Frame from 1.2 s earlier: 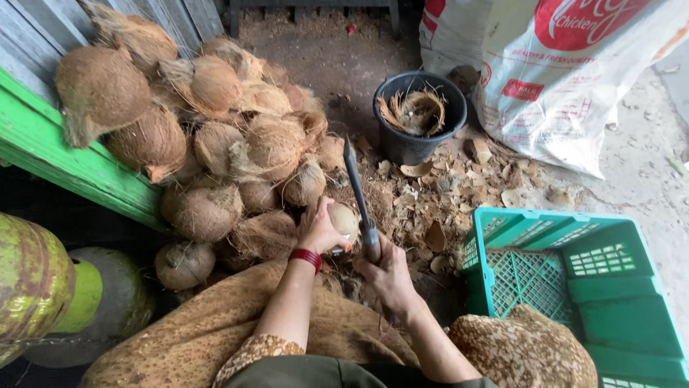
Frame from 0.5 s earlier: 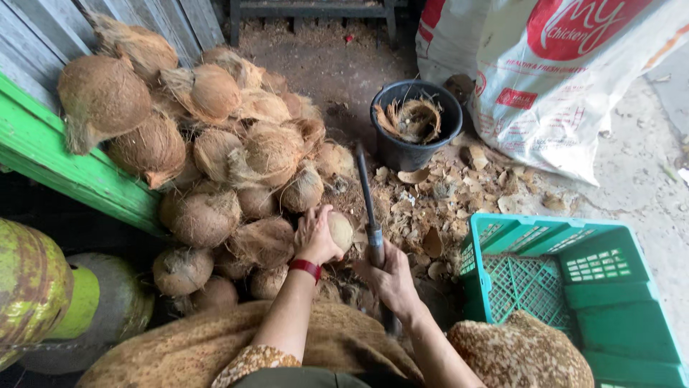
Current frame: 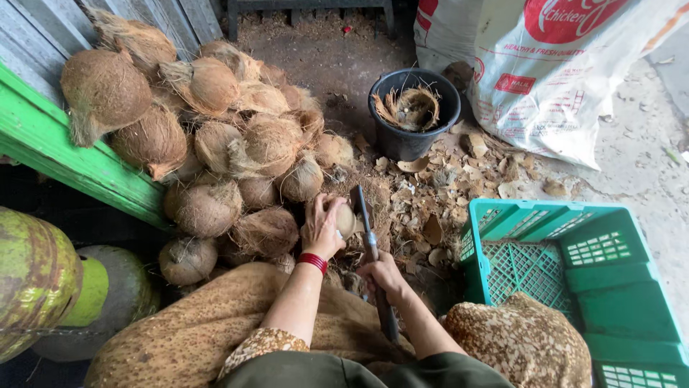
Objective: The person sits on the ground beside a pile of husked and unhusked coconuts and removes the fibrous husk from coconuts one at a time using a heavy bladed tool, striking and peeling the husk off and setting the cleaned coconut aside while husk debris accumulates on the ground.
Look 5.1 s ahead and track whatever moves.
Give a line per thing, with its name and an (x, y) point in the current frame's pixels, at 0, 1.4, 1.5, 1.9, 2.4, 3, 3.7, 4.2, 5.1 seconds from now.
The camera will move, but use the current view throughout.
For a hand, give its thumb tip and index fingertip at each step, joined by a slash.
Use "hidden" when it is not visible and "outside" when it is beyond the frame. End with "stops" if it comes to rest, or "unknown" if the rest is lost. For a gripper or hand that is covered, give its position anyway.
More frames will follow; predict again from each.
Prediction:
small dehusked coconut: (340, 220) (324, 218) (326, 217) (333, 219) (325, 220) (336, 216) (330, 215) (326, 218) (313, 218)
heavy cleaver with dark handle: (371, 246) (366, 256) (366, 251) (363, 246) (364, 257) (382, 237) (376, 215) (362, 244) (373, 221)
left hand: (340, 241)/(344, 198) (341, 235)/(302, 197) (342, 236)/(310, 191) (347, 239)/(324, 193) (345, 237)/(318, 193) (347, 239)/(334, 190) (345, 238)/(320, 191) (340, 241)/(318, 192) (327, 205)/(296, 197)
right hand: (360, 271)/(365, 266) (358, 282)/(363, 279) (361, 276)/(365, 271) (359, 264)/(361, 261) (358, 282)/(364, 280) (369, 260)/(373, 257) (359, 252)/(369, 252) (352, 268)/(359, 265) (355, 251)/(363, 250)

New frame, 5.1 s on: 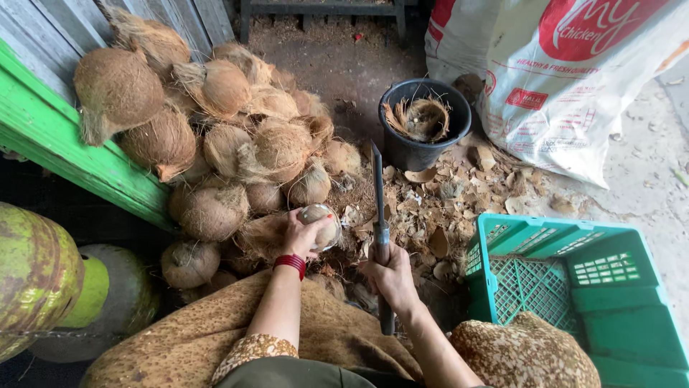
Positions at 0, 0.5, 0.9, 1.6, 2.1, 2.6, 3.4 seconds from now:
small dehusked coconut: (320, 226) (319, 231) (330, 229) (336, 227) (331, 228) (340, 223) (335, 227)
heavy cleaver with dark handle: (382, 233) (385, 257) (367, 265) (380, 256) (369, 268) (366, 254) (372, 264)
left hand: (336, 215)/(303, 204) (305, 205)/(308, 218) (343, 213)/(302, 209) (354, 247)/(321, 200) (349, 248)/(331, 198) (352, 250)/(337, 196) (348, 252)/(330, 203)
right hand: (362, 264)/(372, 262) (370, 274)/(376, 274) (359, 293)/(365, 288) (365, 280)/(367, 275) (357, 295)/(362, 294) (358, 277)/(368, 276) (359, 288)/(369, 288)

